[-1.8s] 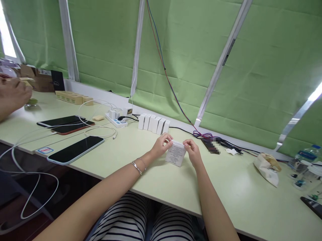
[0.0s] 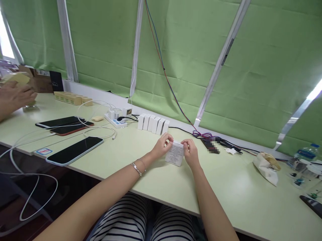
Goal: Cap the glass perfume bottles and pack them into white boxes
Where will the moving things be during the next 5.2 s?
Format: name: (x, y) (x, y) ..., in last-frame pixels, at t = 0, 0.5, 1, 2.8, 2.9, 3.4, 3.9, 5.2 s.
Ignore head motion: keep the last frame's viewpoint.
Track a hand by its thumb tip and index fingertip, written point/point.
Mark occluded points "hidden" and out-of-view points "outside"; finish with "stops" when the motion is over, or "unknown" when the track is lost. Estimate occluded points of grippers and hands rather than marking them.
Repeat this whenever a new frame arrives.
white perfume box: (175, 154) (175, 154) (175, 154) (174, 145) (173, 142) (172, 139) (172, 136) (170, 127)
left hand: (171, 143)/(173, 143) (173, 146)/(173, 145) (174, 146)/(174, 144) (174, 147)/(174, 137) (174, 150)/(171, 136) (167, 149)/(167, 143) (168, 145)/(173, 138) (173, 133)/(174, 129)
right hand: (185, 143)/(181, 145) (185, 143)/(181, 145) (185, 143)/(182, 145) (168, 154)/(175, 144) (170, 153)/(172, 147) (173, 154)/(169, 149) (176, 158)/(169, 144) (177, 156)/(174, 145)

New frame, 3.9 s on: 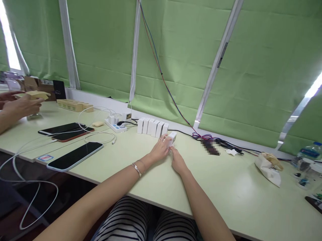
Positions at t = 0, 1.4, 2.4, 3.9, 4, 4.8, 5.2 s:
white perfume box: (171, 139) (169, 130) stops
white perfume box: (140, 125) (140, 125) (139, 125) (136, 137) (148, 147) (170, 156) (166, 159)
left hand: (167, 148)/(172, 141) (172, 136)/(174, 132) (150, 131)/(135, 122) (133, 134)/(137, 132) (144, 141)/(152, 141) (168, 157)/(171, 148) (165, 154)/(166, 151)
right hand: (175, 161)/(168, 147) (177, 159)/(174, 148) (162, 139)/(173, 134) (168, 158)/(171, 150) (161, 164)/(167, 148) (171, 160)/(168, 146) (165, 167)/(164, 149)

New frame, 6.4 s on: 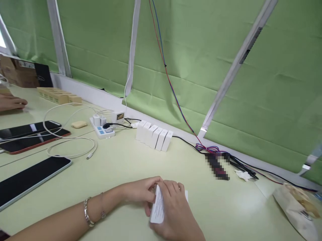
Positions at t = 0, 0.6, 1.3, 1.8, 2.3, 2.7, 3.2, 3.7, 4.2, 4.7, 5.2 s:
white perfume box: (160, 204) (172, 186) (170, 189) (166, 191) (186, 206) (193, 208) (195, 212) (196, 213) (186, 207) (191, 182) (177, 187)
white cardboard insert: hidden hidden hidden hidden (158, 185) (155, 187) (150, 188) (146, 186) (151, 186) (135, 179) (135, 179)
round glass perfume bottle, yellowish: hidden (169, 185) (164, 188) (157, 184) (144, 174) (141, 178) (130, 158) (132, 148) (128, 150) stops
gold bottle cap: hidden (170, 183) (164, 187) (155, 183) (141, 173) (138, 176) (128, 146) (132, 139) (129, 141) stops
left hand: (157, 204)/(163, 191) (158, 187)/(162, 190) (162, 189)/(170, 183) (156, 188)/(158, 184) (140, 175)/(143, 173) (143, 182)/(147, 178) (133, 152)/(136, 146) (131, 146)/(134, 134) (153, 190)/(157, 174) (166, 203)/(173, 175) (165, 190)/(158, 188)
right hand: (154, 221)/(155, 187) (164, 201)/(175, 173) (162, 202)/(171, 172) (161, 208)/(167, 177) (182, 216)/(180, 186) (166, 205)/(172, 176) (164, 201)/(163, 185) (162, 201)/(156, 190) (181, 213)/(186, 183) (192, 183)/(189, 172) (185, 183)/(176, 180)

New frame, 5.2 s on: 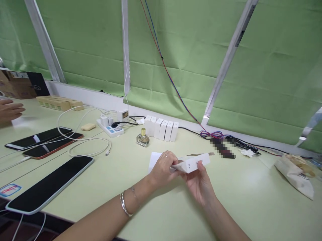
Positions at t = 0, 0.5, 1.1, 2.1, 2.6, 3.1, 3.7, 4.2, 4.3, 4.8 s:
white perfume box: (193, 163) (197, 158) (189, 151) (126, 165) (127, 159) stops
white cardboard insert: (155, 161) (155, 161) (167, 168) (146, 169) (131, 169) stops
gold bottle cap: (143, 132) (143, 132) (143, 132) (141, 133) (139, 130) (153, 144) stops
left hand: (183, 167)/(177, 166) (184, 173)/(178, 171) (167, 169)/(165, 157) (143, 140)/(139, 131) (142, 145)/(145, 139) (142, 145)/(144, 137) (142, 145)/(144, 138) (137, 142)/(139, 133) (136, 142)/(139, 133) (133, 148)/(136, 132)
right hand: (200, 158)/(191, 158) (199, 159)/(198, 152) (194, 162)/(189, 150) (136, 164)/(128, 159) (141, 128)/(141, 128) (153, 146)/(152, 143) (142, 134)/(143, 135) (147, 144)/(148, 145) (146, 146)/(147, 146) (152, 147)/(151, 144)

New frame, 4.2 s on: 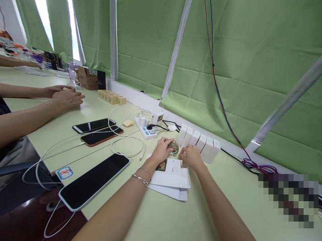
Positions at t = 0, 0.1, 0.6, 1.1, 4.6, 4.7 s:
white perfume box: (182, 135) (182, 135) (182, 135) (182, 135) (242, 195) (245, 202)
left hand: (171, 149)/(174, 140) (170, 150)/(174, 139) (166, 155)/(171, 138) (163, 143)/(171, 134) (260, 206)/(249, 196) (264, 210)/(253, 203)
right hand: (181, 155)/(181, 155) (180, 156)/(180, 156) (186, 160)/(184, 156) (181, 135)/(184, 123) (226, 204)/(244, 187) unknown

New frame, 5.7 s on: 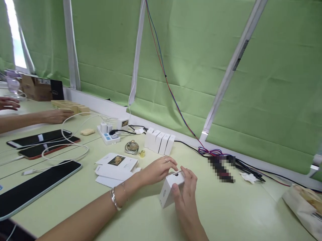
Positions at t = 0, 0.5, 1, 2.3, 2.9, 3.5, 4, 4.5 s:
white perfume box: (171, 189) (173, 186) (173, 187) (167, 179) (188, 172) (185, 168) (191, 169) (199, 169)
round glass perfume bottle, pink with gold cap: hidden hidden (175, 182) (162, 168) (162, 169) (163, 168) (160, 167) (160, 167)
white cardboard insert: hidden hidden hidden hidden hidden (177, 159) (174, 164) (170, 212)
left hand: (170, 169)/(177, 173) (165, 176)/(168, 173) (166, 182)/(165, 185) (161, 173)/(166, 172) (166, 160)/(167, 163) (161, 158)/(164, 150) (165, 162)/(163, 165) (171, 180)/(170, 178)
right hand: (175, 182)/(180, 168) (191, 173)/(188, 169) (193, 180)/(184, 193) (169, 193)/(177, 169) (192, 187)/(199, 167) (184, 180)/(197, 161) (198, 182)/(198, 161) (203, 182)/(211, 165)

